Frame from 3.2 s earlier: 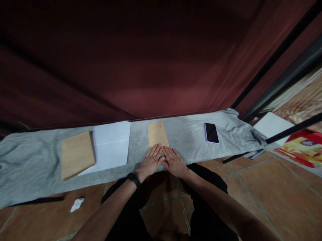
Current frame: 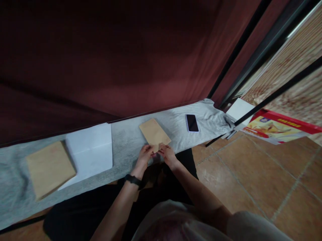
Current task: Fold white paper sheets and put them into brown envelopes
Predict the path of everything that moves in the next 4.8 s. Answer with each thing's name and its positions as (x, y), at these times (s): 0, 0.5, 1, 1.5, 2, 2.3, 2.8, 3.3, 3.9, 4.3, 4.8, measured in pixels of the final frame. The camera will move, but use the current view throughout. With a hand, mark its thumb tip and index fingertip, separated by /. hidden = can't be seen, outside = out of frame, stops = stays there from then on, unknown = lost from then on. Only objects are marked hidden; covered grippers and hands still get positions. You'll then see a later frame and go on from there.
brown envelope: (154, 135) (158, 133) (167, 126) (171, 127) stops
white paper sheet: (91, 151) (91, 151) (91, 151) (91, 151) (91, 151) (91, 151) (90, 153) (91, 152) (89, 149) (132, 145) (140, 142)
left hand: (155, 145)/(153, 147) (158, 147)/(155, 145) (167, 139)/(165, 136) (164, 149)/(167, 143) (151, 161)/(155, 156) (122, 162)/(115, 156) (108, 164)/(107, 161) (103, 163)/(105, 163) (102, 157)/(104, 156) (147, 156)/(151, 155) (143, 157)/(140, 151)
right hand: (159, 141)/(159, 146) (168, 140)/(170, 142) (176, 133)/(178, 135) (180, 134)/(182, 136) (183, 135)/(183, 136) (182, 137)/(185, 135) (173, 154)/(166, 150) (170, 151)/(167, 150) (170, 150)/(168, 150) (164, 146)/(162, 147) (154, 142)/(153, 141)

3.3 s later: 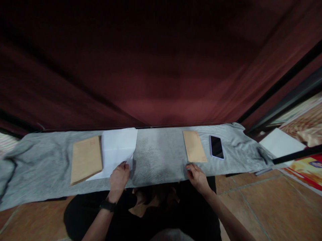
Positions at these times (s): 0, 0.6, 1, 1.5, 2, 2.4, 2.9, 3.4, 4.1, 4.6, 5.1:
white paper sheet: (118, 151) (118, 149) (153, 154) (160, 154) (161, 150) (162, 151) (161, 152) stops
left hand: (127, 165)/(127, 166) (129, 161)/(129, 160) (167, 172)/(170, 171) (162, 171)/(160, 164) (148, 166)/(148, 159) (148, 167)/(147, 159) (148, 168)/(147, 163) (173, 154)/(172, 147) (158, 143)/(155, 136) (160, 144)/(159, 137) (153, 143)/(150, 136)
right hand: (190, 172)/(186, 170) (189, 171)/(187, 170) (184, 165)/(182, 165) (175, 157)/(173, 156) (176, 155)/(173, 152) (178, 158)/(178, 153) (167, 162)/(166, 153) (166, 166)/(166, 155) (167, 153)/(166, 145) (163, 143)/(161, 138) (167, 136)/(167, 130)

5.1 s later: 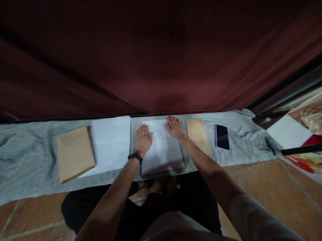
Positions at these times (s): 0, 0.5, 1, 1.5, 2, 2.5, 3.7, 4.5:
white paper sheet: (160, 145) (161, 144) (161, 144) (161, 145) (161, 144) (160, 144) (161, 144) (161, 153)
left hand: (151, 134)/(147, 126) (158, 157)/(157, 145) (152, 160)/(144, 150) (166, 167)/(169, 155) (167, 171)/(167, 157) (164, 172)/(164, 158) (149, 175)/(153, 164) (143, 181)/(149, 174)
right hand: (166, 126)/(167, 119) (161, 155)/(160, 145) (171, 154)/(171, 144) (161, 160)/(160, 150) (169, 162)/(169, 151) (174, 161)/(173, 149) (178, 166)/(175, 155) (181, 169)/(178, 169)

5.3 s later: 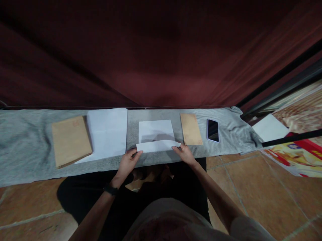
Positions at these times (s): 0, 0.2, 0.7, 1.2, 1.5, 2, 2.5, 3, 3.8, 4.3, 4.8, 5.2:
left hand: (142, 152)/(142, 153) (142, 147)/(142, 149) (141, 141)/(140, 143) (142, 135)/(140, 137) (142, 132)/(139, 135) (142, 131)/(139, 134) (142, 131)/(139, 134) (140, 130)/(137, 131) (155, 132)/(155, 125) (154, 132)/(154, 124) (148, 131)/(143, 124) (146, 132)/(141, 124)
right hand: (173, 147)/(172, 146) (173, 143)/(172, 142) (172, 136)/(172, 135) (170, 131)/(172, 129) (169, 129)/(172, 127) (170, 127)/(173, 124) (159, 132)/(161, 125) (159, 133)/(161, 125) (158, 130)/(159, 124) (155, 130)/(155, 123) (163, 130)/(166, 123) (167, 131)/(169, 123)

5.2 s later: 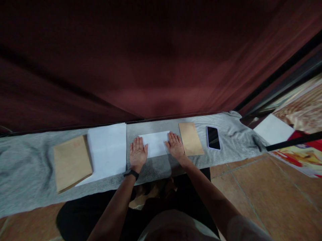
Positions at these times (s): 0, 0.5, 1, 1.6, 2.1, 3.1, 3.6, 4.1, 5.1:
left hand: (146, 146)/(141, 138) (146, 146)/(140, 138) (146, 146)/(140, 138) (159, 144)/(156, 136) (150, 145)/(146, 138) (151, 146)/(146, 138) (148, 146)/(146, 139) (142, 149)/(140, 142) (162, 165)/(161, 156)
right hand: (166, 142)/(169, 134) (154, 146)/(153, 139) (164, 141)/(166, 133) (164, 141)/(166, 133) (164, 140)/(166, 133) (166, 138)/(166, 131) (164, 135)/(163, 131) (170, 138)/(171, 137) (156, 153)/(152, 148)

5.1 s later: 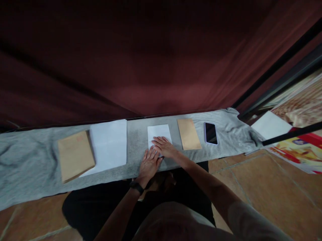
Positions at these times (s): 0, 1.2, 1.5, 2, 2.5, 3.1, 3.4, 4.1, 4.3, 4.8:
white paper sheet: (160, 141) (160, 142) (160, 141) (165, 142) (156, 144) (155, 148) stops
left hand: (161, 159)/(160, 151) (155, 147)/(152, 143) (154, 148)/(151, 142) (142, 145)/(147, 146) (145, 148)/(140, 142) (145, 151)/(141, 142) (155, 148)/(156, 139) (149, 151)/(144, 142) stops
right hand: (156, 148)/(152, 142) (164, 159)/(163, 147) (168, 154)/(163, 146) (169, 146)/(166, 144) (169, 146)/(169, 149) (170, 145)/(170, 138) (153, 145)/(152, 139) (163, 144)/(166, 135) stops

